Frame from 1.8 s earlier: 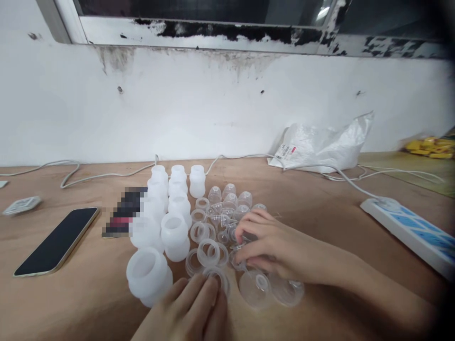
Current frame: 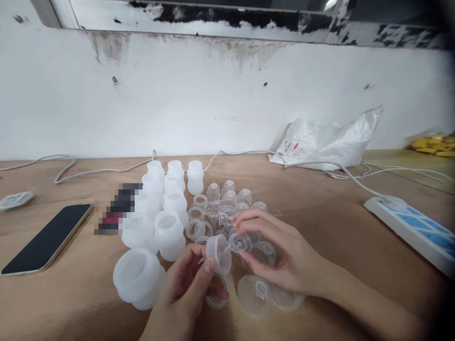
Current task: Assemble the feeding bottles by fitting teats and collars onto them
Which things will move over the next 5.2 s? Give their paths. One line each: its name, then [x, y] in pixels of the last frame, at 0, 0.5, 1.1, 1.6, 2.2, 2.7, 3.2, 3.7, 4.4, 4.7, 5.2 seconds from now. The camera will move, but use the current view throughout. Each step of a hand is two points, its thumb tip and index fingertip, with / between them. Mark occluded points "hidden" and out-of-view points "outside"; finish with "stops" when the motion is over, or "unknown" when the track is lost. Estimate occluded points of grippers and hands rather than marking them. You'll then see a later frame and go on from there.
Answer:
translucent screw collar: [219, 254] [215, 249] [222, 239] [215, 197] [210, 208] [212, 217] [215, 228] [210, 217] [208, 216] [208, 205] [206, 212]
clear silicone teat: [240, 242] [238, 246] [232, 242] [221, 200] [211, 205] [212, 214] [213, 221] [210, 213] [209, 222] [207, 200] [204, 202]
left hand: [215, 257]/[219, 264] [207, 248]/[205, 236] [230, 258]/[218, 225] [230, 215]/[226, 187] [206, 210]/[212, 201] [210, 212]/[214, 214] [208, 215]/[206, 227] [205, 217]/[206, 217] [197, 220]/[201, 220] [203, 212]/[195, 205] [193, 216]/[194, 212]
right hand: [246, 250]/[238, 238] [244, 257]/[237, 244] [229, 261]/[218, 238] [233, 195]/[227, 193] [218, 205]/[208, 197] [215, 208]/[213, 207] [211, 216]/[216, 221] [210, 221]/[202, 204] [213, 220]/[197, 208] [213, 208]/[216, 197] [218, 216]/[211, 209]

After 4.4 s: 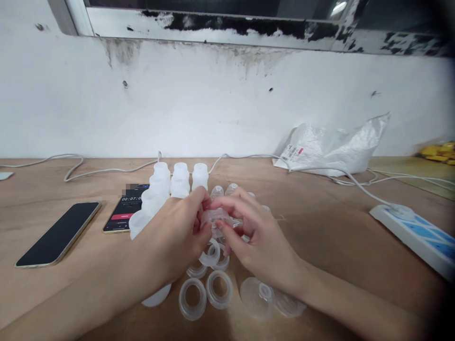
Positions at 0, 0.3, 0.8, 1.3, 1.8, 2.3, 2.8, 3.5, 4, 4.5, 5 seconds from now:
translucent screw collar: [215, 218] [215, 206] [213, 214] [215, 219] [213, 216] [214, 213] [219, 221] [218, 216] [219, 213] [215, 211] [229, 200]
clear silicone teat: [215, 224] [215, 202] [211, 203] [214, 211] [213, 208] [215, 213] [219, 220] [218, 219] [219, 215] [215, 212] [229, 201]
left hand: [204, 221]/[208, 221] [211, 214]/[203, 207] [200, 217]/[201, 213] [203, 220]/[204, 222] [204, 219]/[203, 218] [206, 214]/[203, 211] [213, 212]/[210, 224] [210, 215]/[209, 220] [210, 214]/[211, 214] [212, 214]/[212, 208] [135, 269]/[121, 236]
right hand: [220, 221]/[205, 209] [220, 210]/[224, 199] [225, 218]/[218, 211] [228, 218]/[222, 214] [221, 220]/[220, 212] [219, 215]/[218, 209] [222, 212]/[217, 215] [221, 212]/[220, 214] [222, 210]/[222, 210] [218, 209]/[217, 209] [219, 198]/[220, 194]

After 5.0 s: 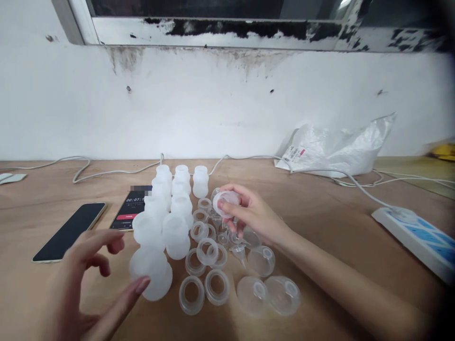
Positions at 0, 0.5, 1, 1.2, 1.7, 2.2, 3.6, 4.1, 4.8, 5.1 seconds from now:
translucent screw collar: [226, 203] [218, 203] [225, 191] [233, 200] [228, 214] [229, 213] [226, 215] [229, 219] [230, 223] [228, 219]
clear silicone teat: [226, 204] [220, 202] [229, 180] [240, 187] [232, 201] [233, 199] [231, 206] [233, 207] stops
frosted white feeding bottle: [151, 272] [150, 279] [198, 267] [218, 262] [221, 259] [217, 263] [216, 253] stops
left hand: [138, 265]/[125, 236] [154, 278]/[144, 264] unknown
right hand: [217, 201]/[218, 196] [217, 201]/[206, 192] [234, 190]/[227, 167] [244, 204]/[228, 178] [239, 220]/[221, 203] [241, 218]/[221, 198] [216, 225]/[217, 213] [241, 226]/[220, 189] [229, 238]/[219, 216] [219, 228]/[230, 218]

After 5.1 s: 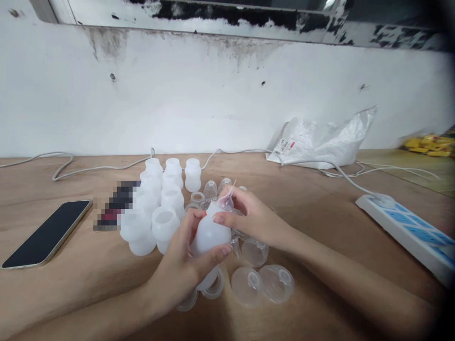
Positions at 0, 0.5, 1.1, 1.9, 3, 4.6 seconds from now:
clear silicone teat: [226, 200] [223, 194] [224, 193] [228, 192] [229, 203] [226, 189]
left hand: [231, 241]/[215, 225] [228, 236]/[215, 223] [228, 236]/[216, 223] [230, 240]/[222, 221] [231, 240]/[221, 234] [223, 234]/[226, 248]
right hand: [212, 220]/[223, 209] [229, 216]/[209, 182] [229, 216]/[209, 187] [236, 223]/[206, 195] [220, 219]/[210, 212] [238, 205]/[232, 211]

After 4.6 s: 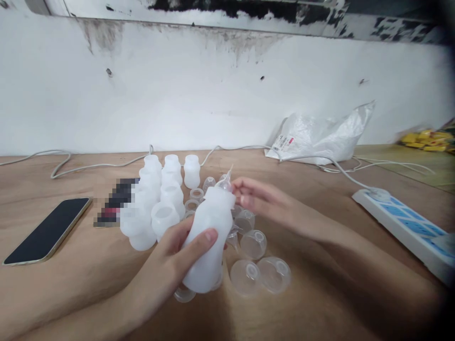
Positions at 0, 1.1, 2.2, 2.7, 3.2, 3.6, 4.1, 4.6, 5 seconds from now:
translucent screw collar: [220, 196] [216, 215] [224, 223] [223, 223] [224, 224] [226, 226] [238, 231] [239, 233] [309, 102]
clear silicone teat: [225, 183] [228, 204] [237, 215] [236, 215] [236, 216] [238, 218] [249, 220] [252, 221] [335, 80]
frosted white feeding bottle: [207, 244] [179, 254] [188, 252] [190, 251] [193, 250] [196, 253] [205, 269] [207, 271] [261, 141]
clear dome cap: [245, 278] [240, 198] [237, 214] [236, 215] [236, 216] [238, 218] [250, 219] [255, 219] [333, 87]
left hand: [222, 226]/[225, 241] [187, 244]/[189, 234] [200, 244]/[194, 235] [200, 243]/[195, 246] [204, 245]/[196, 248] [209, 246]/[202, 250] [212, 258]/[207, 252] [216, 263]/[215, 253] [183, 271]/[184, 220]
right hand: [236, 199]/[231, 205] [254, 204]/[246, 184] [243, 228]/[233, 197] [240, 228]/[230, 197] [242, 228]/[229, 194] [242, 231]/[227, 204] [255, 239]/[239, 204] [255, 244]/[232, 214] [309, 118]/[293, 109]

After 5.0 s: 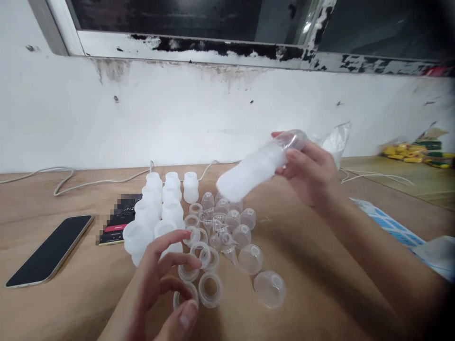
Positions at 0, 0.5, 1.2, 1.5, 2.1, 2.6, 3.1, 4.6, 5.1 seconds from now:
translucent screw collar: [276, 152] [247, 175] [245, 178] stops
clear silicone teat: [289, 143] [249, 169] [247, 171] [244, 174] stops
frosted white feeding bottle: [245, 176] [243, 189] [240, 192] [237, 194] stops
clear dome cap: [291, 142] [250, 168] [247, 171] [244, 174] stops
translucent screw collar: [200, 255] [200, 255] [200, 255] [200, 255] [200, 255] [196, 263] [200, 261] [201, 264] [202, 263]
clear silicone teat: hidden [224, 240] [224, 240] [224, 240] [224, 240] [224, 240] [224, 240] [220, 224] [217, 242]
left hand: [187, 286]/[186, 239] [176, 297]/[196, 277] [187, 299]/[208, 293] [200, 316]/[209, 310] [176, 257]/[175, 238] [191, 272]/[204, 261] [192, 270]/[197, 261] [210, 267]/[210, 261] [210, 266]/[210, 258]
right hand: [286, 151]/[274, 141] [244, 173]/[247, 167] [238, 179]/[247, 167] [247, 161]/[254, 146] [210, 262]/[205, 253] [209, 268]/[206, 269] [220, 252]/[207, 231] [215, 229]/[215, 227] [223, 256]/[207, 249]

